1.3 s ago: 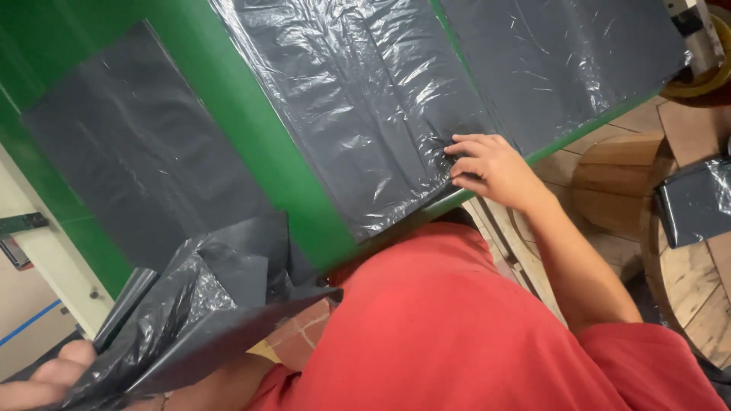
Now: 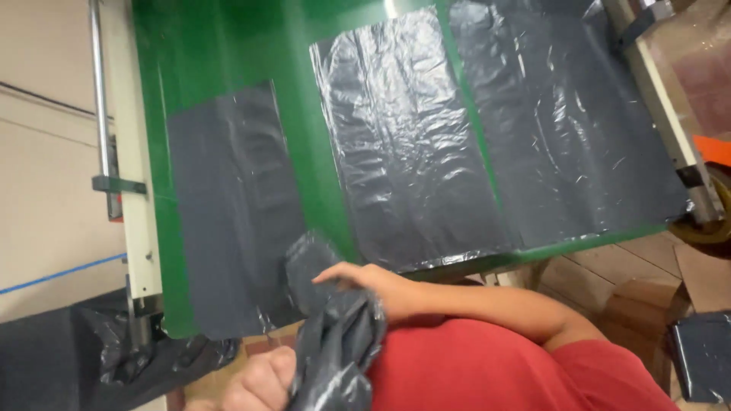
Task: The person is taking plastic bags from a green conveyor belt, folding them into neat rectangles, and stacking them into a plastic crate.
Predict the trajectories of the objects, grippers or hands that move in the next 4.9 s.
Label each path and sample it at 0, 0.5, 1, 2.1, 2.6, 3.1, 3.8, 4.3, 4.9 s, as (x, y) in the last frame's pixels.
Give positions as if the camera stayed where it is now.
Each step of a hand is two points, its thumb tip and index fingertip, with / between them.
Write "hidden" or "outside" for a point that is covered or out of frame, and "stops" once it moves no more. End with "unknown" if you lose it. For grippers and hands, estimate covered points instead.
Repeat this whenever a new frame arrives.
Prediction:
crumpled black plastic bag: (337, 337) (515, 370) outside outside outside outside outside outside outside
left hand: (275, 352)/(250, 396) (530, 346)/(538, 306) outside outside outside outside outside outside outside
right hand: (346, 308)/(320, 276) outside/(532, 367) outside outside outside outside outside outside outside

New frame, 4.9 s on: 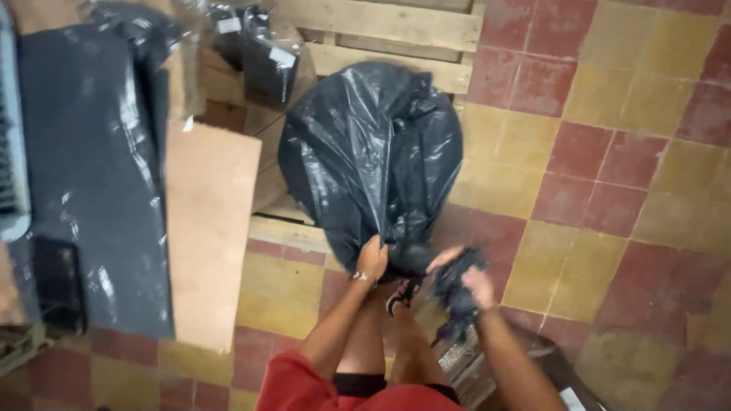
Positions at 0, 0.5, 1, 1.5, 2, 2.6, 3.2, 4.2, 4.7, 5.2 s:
large filled black trash bag: (375, 160) (362, 217) (329, 261) stops
black smartphone: (58, 285) (58, 285) (58, 285) (10, 296) outside outside stops
long dark plastic bag: (97, 171) (97, 171) (97, 171) (97, 171) (117, 214) (81, 275) (79, 255) (119, 349) outside outside
light blue plastic crate of folded bags: (9, 126) (9, 126) (9, 126) (9, 126) (9, 126) (9, 126) outside outside hidden hidden
left hand: (384, 246)/(387, 241) (344, 372)/(345, 360) outside/(157, 392) (74, 311)/(9, 287) outside outside outside outside outside outside
right hand: (450, 274)/(431, 255) (328, 267)/(324, 253) (402, 335)/(401, 330) (218, 362)/(234, 345) (153, 336)/(172, 323) (96, 377)/(112, 368) (109, 371)/(121, 361) outside outside unknown

